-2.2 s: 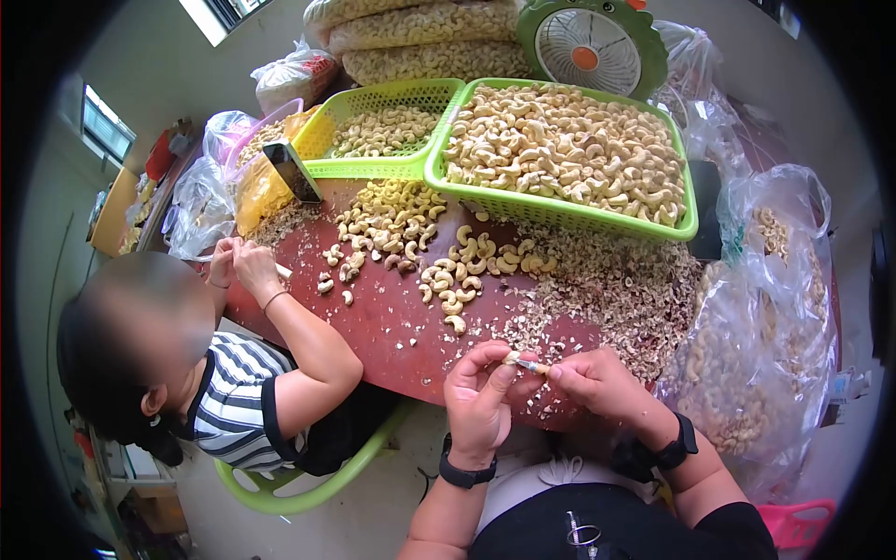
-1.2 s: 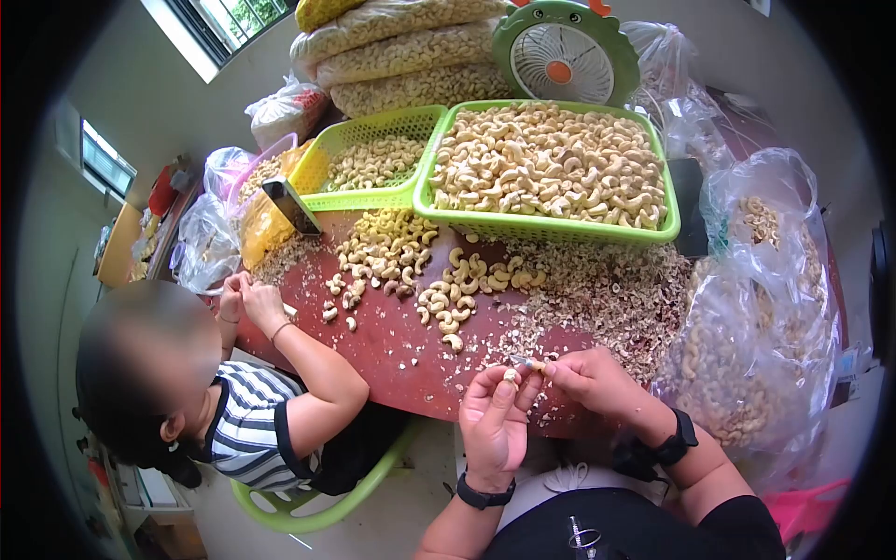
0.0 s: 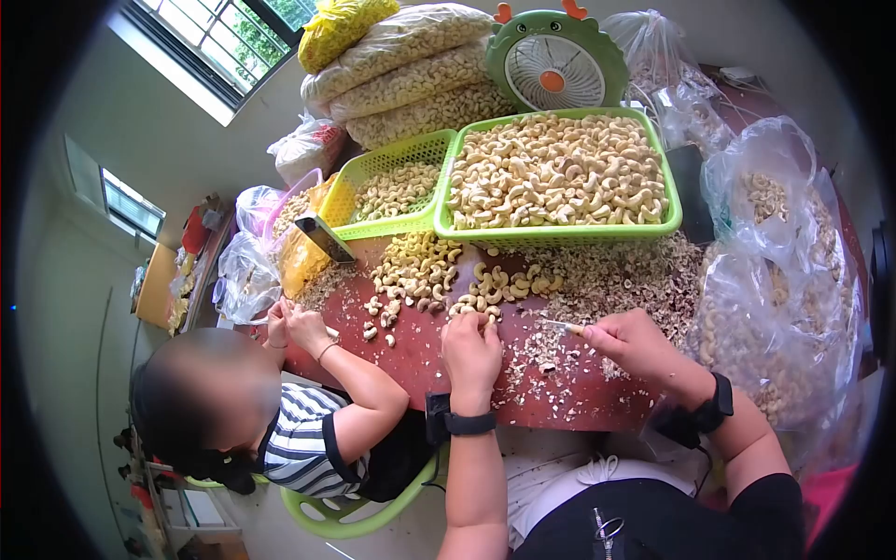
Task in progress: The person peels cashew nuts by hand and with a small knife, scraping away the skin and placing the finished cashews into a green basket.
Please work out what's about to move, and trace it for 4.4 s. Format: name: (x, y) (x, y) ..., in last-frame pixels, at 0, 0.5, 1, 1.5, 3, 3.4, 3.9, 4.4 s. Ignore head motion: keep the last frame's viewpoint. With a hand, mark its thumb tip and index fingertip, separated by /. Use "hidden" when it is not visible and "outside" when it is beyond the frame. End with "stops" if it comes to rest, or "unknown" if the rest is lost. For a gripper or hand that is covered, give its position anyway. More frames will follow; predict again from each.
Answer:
small peeling knife: (568, 326) (552, 334) (554, 342) (547, 354) (547, 363) (545, 360) (556, 338) (563, 334)
pale cashew nut: (489, 319) (518, 342) (525, 345) (526, 343) (530, 352) (527, 351) (497, 433) hidden
left hand: (486, 330)/(483, 320) (509, 354)/(508, 331) (527, 358)/(516, 331) (525, 355)/(518, 334) (520, 367)/(522, 349) (521, 363)/(526, 348) (502, 414)/(479, 418) (489, 353)/(484, 343)
right hand: (587, 334)/(597, 350) (568, 337)/(586, 357) (568, 344)/(584, 363) (561, 356)/(566, 375) (558, 365)/(563, 380) (557, 364)/(563, 377) (570, 344)/(580, 364) (576, 340)/(589, 357)

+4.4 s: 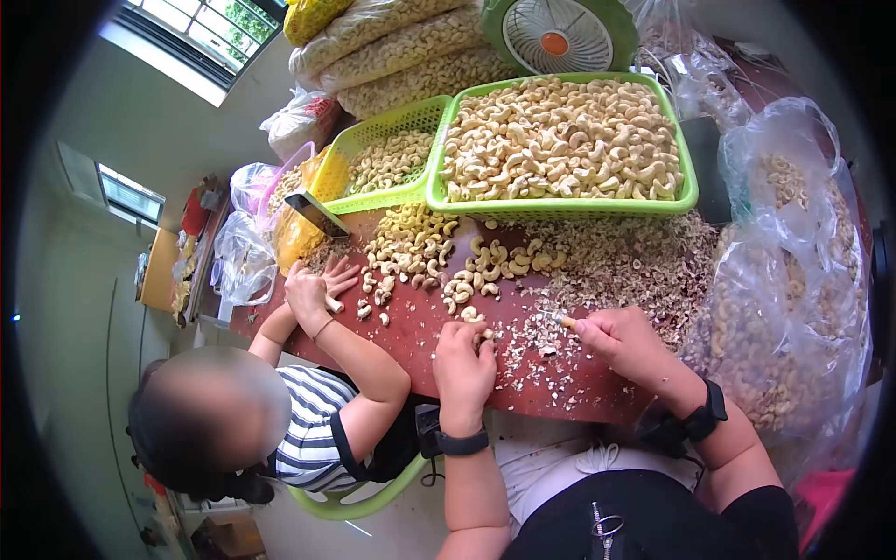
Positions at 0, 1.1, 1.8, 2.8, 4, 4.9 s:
small peeling knife: (564, 321) (544, 353) (551, 346) (545, 351) stops
pale cashew nut: (486, 335) (519, 347) (526, 355) (517, 342) stops
left hand: (485, 337)/(480, 326) (514, 354)/(514, 339) (523, 359)/(521, 348) (526, 357)/(517, 330) stops
right hand: (578, 329)/(593, 346) (557, 360)/(566, 372) stops

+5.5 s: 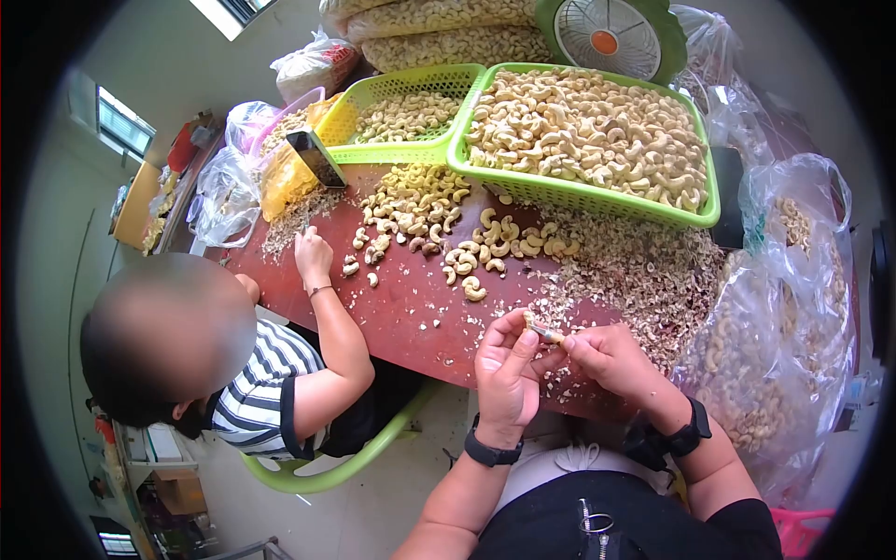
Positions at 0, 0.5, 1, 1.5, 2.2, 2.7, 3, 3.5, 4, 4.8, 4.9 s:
pale cashew nut: (529, 321) (533, 325) (528, 326) (535, 332) (534, 341) (535, 341) (531, 334) stops
left hand: (529, 335)/(525, 314) (530, 337)/(532, 321) (523, 338)/(524, 320) (525, 341)/(533, 321) (524, 350)/(528, 333) (525, 349)/(530, 334) (517, 340)/(528, 324) (516, 338)/(522, 325) stops

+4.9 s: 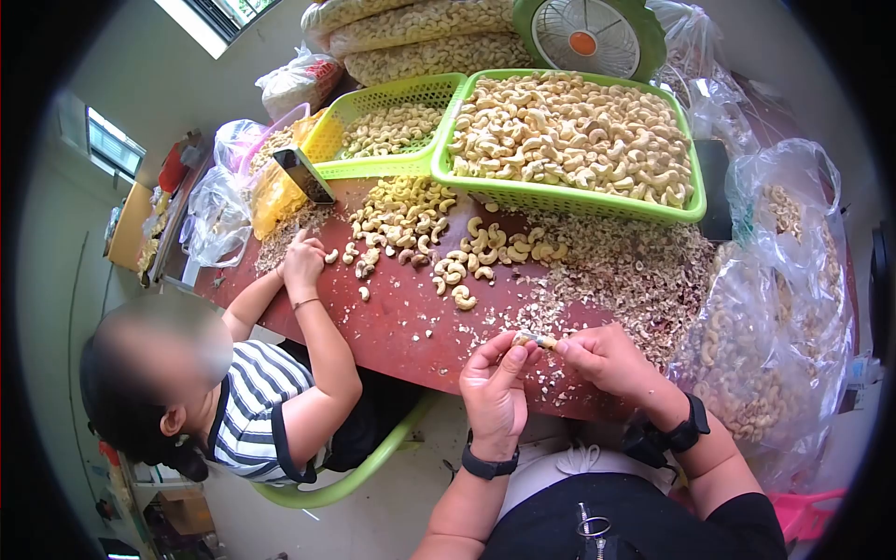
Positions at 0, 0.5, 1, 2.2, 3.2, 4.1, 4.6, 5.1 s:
left hand: (517, 348)/(512, 335) (519, 354)/(513, 342) (520, 351)/(512, 339) (514, 357)/(502, 351) (517, 343)/(508, 320) stops

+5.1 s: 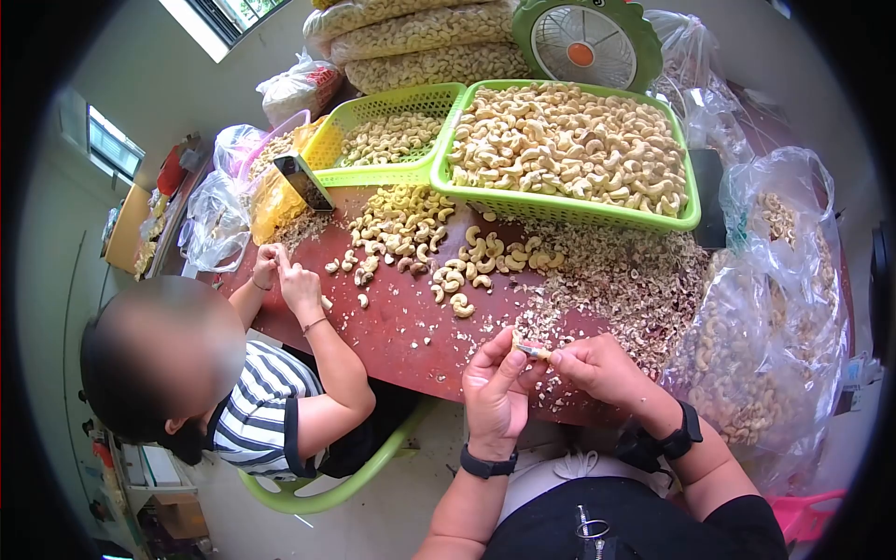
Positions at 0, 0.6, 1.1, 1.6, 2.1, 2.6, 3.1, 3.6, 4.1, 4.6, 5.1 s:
left hand: (516, 354)/(511, 332) (515, 353)/(507, 331) (519, 356)/(513, 337) (516, 352)/(516, 334) (518, 353)/(514, 337) (512, 352)/(511, 343) (519, 359)/(513, 351) (516, 360)/(510, 350) stops

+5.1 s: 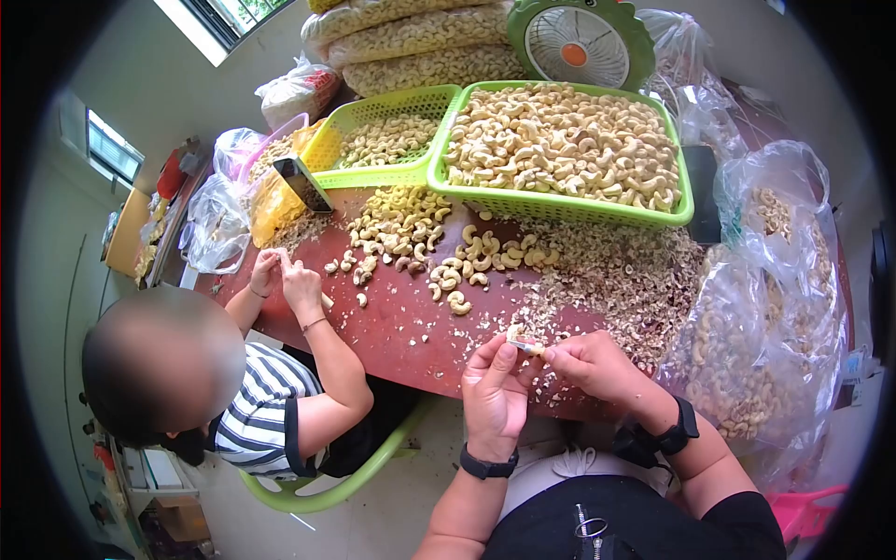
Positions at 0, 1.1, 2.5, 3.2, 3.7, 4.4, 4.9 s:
small peeling knife: (533, 349) (577, 302) (591, 268) (592, 270) (589, 272) stops
pale cashew nut: (514, 333) (504, 383) hidden hidden hidden hidden hidden
left hand: (509, 348)/(507, 338) (494, 333)/(462, 325) (545, 275)/(544, 295) (557, 283)/(553, 305) (556, 283)/(554, 304) (549, 280)/(548, 300) (557, 280)/(551, 300)
right hand: (547, 356)/(552, 373) (590, 305)/(597, 340) (604, 276)/(604, 304) (603, 274)/(602, 304) unknown

